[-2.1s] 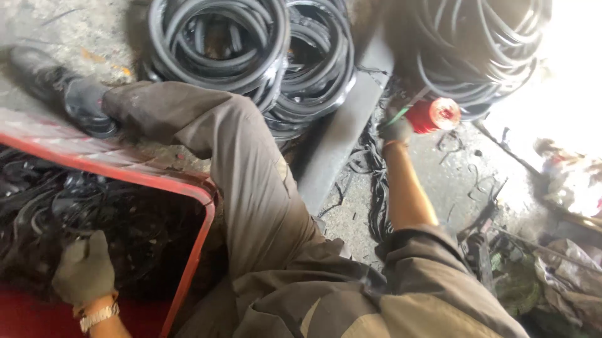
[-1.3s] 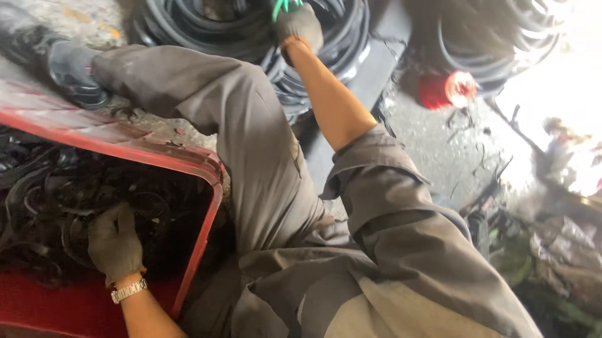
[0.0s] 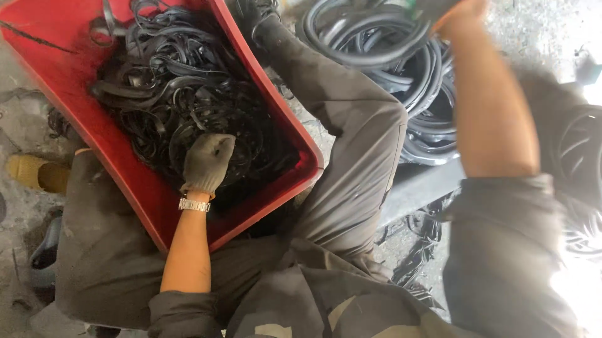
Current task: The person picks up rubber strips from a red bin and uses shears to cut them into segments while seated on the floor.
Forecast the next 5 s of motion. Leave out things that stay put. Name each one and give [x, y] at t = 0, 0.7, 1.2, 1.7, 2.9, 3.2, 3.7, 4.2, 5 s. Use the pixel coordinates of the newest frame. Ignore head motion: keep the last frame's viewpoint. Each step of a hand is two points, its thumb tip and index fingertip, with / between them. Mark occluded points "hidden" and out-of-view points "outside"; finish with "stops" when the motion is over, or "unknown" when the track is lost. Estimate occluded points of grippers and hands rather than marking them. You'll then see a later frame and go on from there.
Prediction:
green-handled shears: hidden [461, 72] [439, 68] [465, 43] [478, 57] [412, 76] [347, 52] [287, 97] [339, 135]
black rubber ring: hidden [392, 39] [394, 40] [397, 30] [303, 132] [276, 151] [281, 137] [252, 122] [245, 141]
left hand: [232, 140]/[232, 137] [241, 140]/[240, 136] [240, 143]/[240, 139] [240, 147]/[241, 144] [195, 155]/[195, 159] [268, 186]/[262, 177] [272, 174]/[270, 175] [280, 166]/[285, 165] [174, 163]/[209, 156]

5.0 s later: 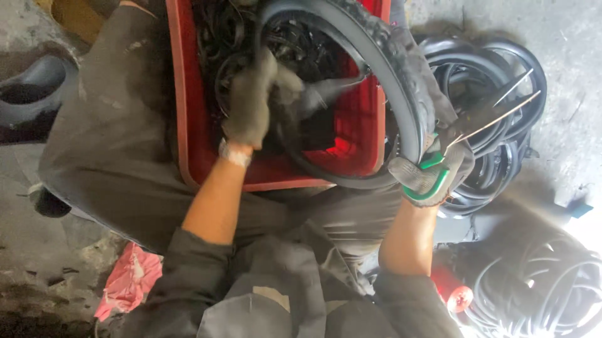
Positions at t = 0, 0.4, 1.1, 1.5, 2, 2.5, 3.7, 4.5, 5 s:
green-handled shears: [456, 137] [448, 134] [410, 109] [494, 181] [494, 183] [473, 158] [478, 177] [445, 134] [473, 132]
black rubber ring: [362, 84] [363, 68] [348, 58] [407, 88] [402, 95] [386, 70] [400, 101] [373, 68] [392, 88]
left hand: [258, 57]/[289, 72] [359, 58]/[368, 59] [359, 113]/[355, 105] [249, 33]/[240, 40] [334, 50]/[362, 43] [368, 86]/[362, 96] [314, 89]/[337, 74] [369, 102]/[365, 92] [292, 60]/[268, 70]
right hand: [411, 149]/[427, 100] [411, 157]/[424, 97] [379, 116]/[372, 114] [462, 191]/[451, 174] [454, 163]/[444, 140] [451, 142]/[441, 117] [447, 145]/[431, 124] [423, 144]/[417, 102] [451, 143]/[435, 121]

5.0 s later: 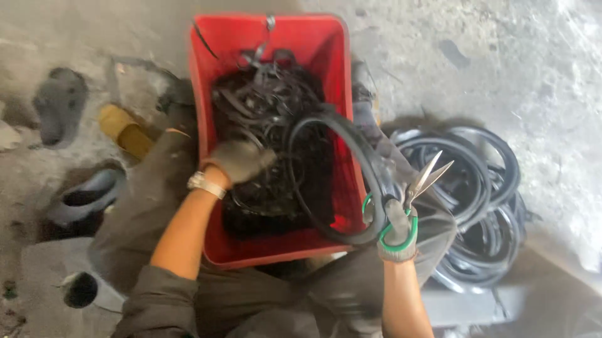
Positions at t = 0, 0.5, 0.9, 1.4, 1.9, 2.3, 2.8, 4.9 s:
green-handled shears: [408, 195] [371, 148] [358, 133] [339, 157] [319, 181] [367, 174] [387, 191] [422, 237]
black rubber ring: [343, 169] [317, 147] [311, 145] [287, 144] [291, 154] [309, 153] [330, 165] [331, 188]
left hand: [269, 156]/[252, 165] [327, 212]/[315, 178] [314, 225]/[291, 193] [284, 188]/[276, 172] [275, 165]/[277, 163] [212, 141]/[220, 143] [282, 172]/[276, 146] [205, 112]/[224, 110]
right hand: [394, 205]/[382, 191] [368, 151]/[343, 143] [362, 125]/[315, 124] [324, 158]/[319, 156] [291, 194]/[297, 185] [344, 188]/[343, 178] [370, 207]/[361, 188] [380, 236]/[379, 216]

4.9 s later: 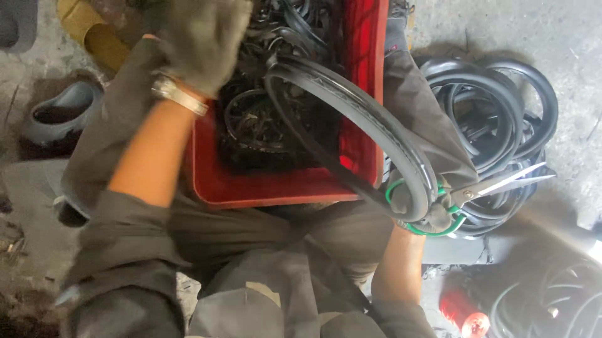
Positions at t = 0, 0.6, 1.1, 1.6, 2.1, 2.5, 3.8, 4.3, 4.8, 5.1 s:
green-handled shears: [463, 195] [455, 178] [393, 131] [414, 161] [426, 165] [421, 172] [399, 126] [390, 140] [439, 171] [447, 171]
black rubber ring: [362, 127] [358, 117] [310, 90] [343, 100] [358, 109] [354, 112] [334, 115] [328, 90] [362, 103] [370, 110]
left hand: [208, 4]/[236, 4] outside/[274, 35] [425, 132]/[362, 132] outside [315, 16]/[314, 13] outside/[323, 25] [409, 85]/[360, 107] [379, 42]/[358, 47] [159, 4]/outside outside/[225, 22]
right hand: [412, 188]/[415, 166] [417, 185]/[422, 159] [362, 141]/[357, 118] [395, 179]/[399, 154] [405, 183]/[394, 157] [399, 187]/[383, 159] [372, 131]/[360, 133] [363, 138]/[363, 144] [423, 175]/[414, 166] [431, 182]/[415, 165]

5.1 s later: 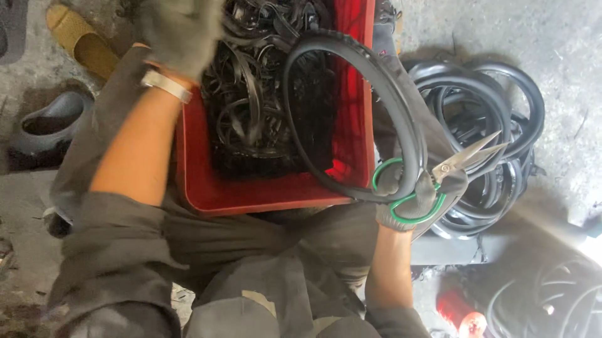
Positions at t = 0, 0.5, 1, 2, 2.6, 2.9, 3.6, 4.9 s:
green-handled shears: [438, 172] [430, 181] [415, 145] [403, 175] [395, 156] [381, 161] [464, 134] [441, 139]
black rubber ring: [362, 111] [359, 115] [345, 132] [340, 101] [337, 130] [314, 105] [389, 71] [371, 100]
left hand: outside/[217, 21] [379, 30]/[337, 40] [417, 110]/[345, 94] unknown
right hand: [422, 183]/[406, 166] [412, 187]/[399, 173] [382, 157]/[379, 132] [379, 178]/[376, 165] [369, 162]/[368, 144] [352, 162]/[360, 145] [416, 128]/[417, 119] [417, 143]/[405, 141]

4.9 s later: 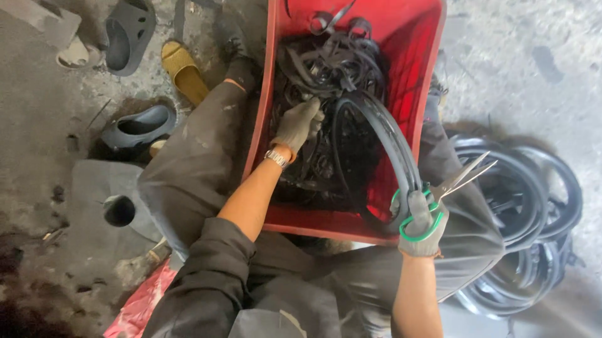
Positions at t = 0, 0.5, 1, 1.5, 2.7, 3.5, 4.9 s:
green-handled shears: [437, 192] [459, 214] [460, 204] [456, 204] [459, 206] [445, 190] [452, 173]
black rubber ring: [381, 155] [403, 167] [406, 167] [403, 167] [404, 169] [392, 164] [395, 127]
left hand: [314, 102]/[319, 113] [345, 119]/[348, 133] [350, 120]/[352, 135] [350, 122]/[351, 136] [360, 130]/[360, 144] [322, 148]/[320, 162] [331, 201]/[310, 190]
right hand: [418, 193]/[407, 192] [435, 191]/[431, 191] [441, 193]/[435, 193] [435, 198]/[428, 198] [435, 189]/[425, 190] [426, 187]/[418, 186] [441, 168]/[425, 163]

